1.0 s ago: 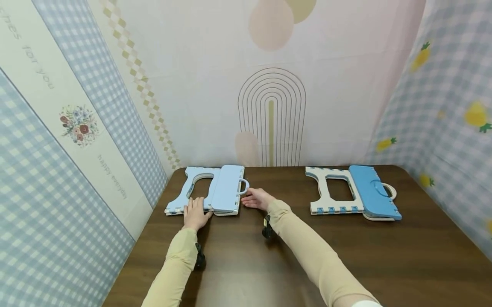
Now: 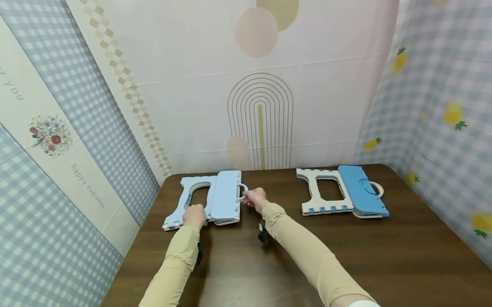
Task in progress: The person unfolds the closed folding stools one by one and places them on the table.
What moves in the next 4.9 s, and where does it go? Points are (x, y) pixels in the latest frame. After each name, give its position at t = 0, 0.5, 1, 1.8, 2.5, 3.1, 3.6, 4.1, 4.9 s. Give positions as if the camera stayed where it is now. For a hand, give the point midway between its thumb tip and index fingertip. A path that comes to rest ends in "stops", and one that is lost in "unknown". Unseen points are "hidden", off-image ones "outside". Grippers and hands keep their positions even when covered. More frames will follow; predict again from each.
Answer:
light blue and white folding stool: (208, 200) (215, 188) (221, 186) (228, 186) (236, 189) stops
left hand: (206, 218) (213, 215) (221, 212) (232, 210) (244, 214) stops
right hand: (245, 194) (247, 176) (245, 161) (238, 151) (231, 153) (229, 154) (230, 154) (230, 153) (240, 214)

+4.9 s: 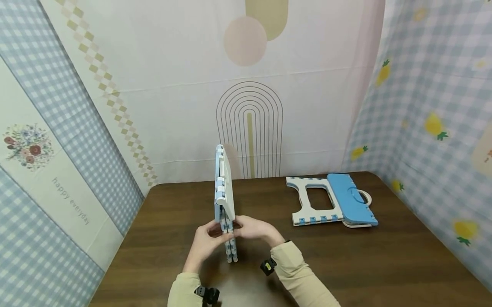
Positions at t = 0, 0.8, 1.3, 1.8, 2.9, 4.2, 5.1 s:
left hand: (232, 226) (232, 227) (233, 227) (231, 227) (216, 226) (207, 223) (218, 169)
right hand: (230, 227) (226, 235) (227, 236) (235, 233) (240, 227) (248, 220) (227, 169)

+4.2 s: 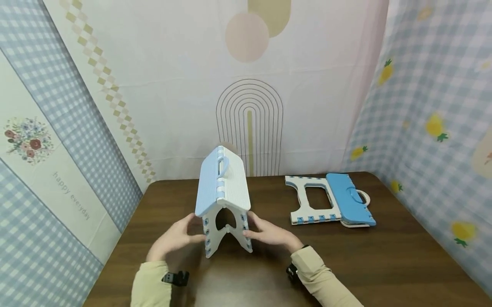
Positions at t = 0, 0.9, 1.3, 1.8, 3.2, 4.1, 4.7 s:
left hand: (206, 221) (217, 166) (219, 170) (220, 171) (221, 173) unknown
right hand: (247, 218) (227, 166) (228, 168) (231, 169) (234, 174) stops

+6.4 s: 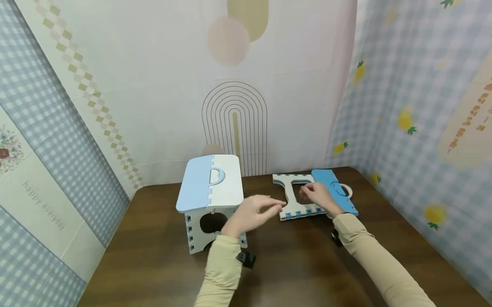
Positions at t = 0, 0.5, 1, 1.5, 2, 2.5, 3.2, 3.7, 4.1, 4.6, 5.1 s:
bright blue and white folding stool: (316, 194) (316, 194) (316, 194) (318, 198) (316, 194) (314, 185) (311, 185) (309, 185) (303, 186) stops
left hand: (285, 203) (304, 213) (309, 215) (304, 213) (296, 216) (299, 213) (304, 214) stops
right hand: (303, 188) (353, 189) unknown

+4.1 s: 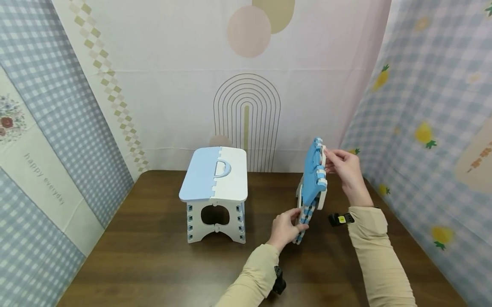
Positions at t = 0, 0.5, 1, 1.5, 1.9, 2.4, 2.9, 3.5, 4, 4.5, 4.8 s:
bright blue and white folding stool: (311, 189) (308, 190) (309, 190) (309, 189) (309, 189) (311, 190) (314, 191) (319, 191) (322, 193) stops
left hand: (307, 217) (307, 217) (306, 216) (306, 216) (306, 215) (305, 215) (306, 216) (305, 215) (306, 215) (297, 182) (324, 163)
right hand: (325, 153) (330, 175) (307, 213) (306, 214) (307, 212) (314, 212) (321, 216) (334, 219) (342, 220) (364, 180) (341, 165)

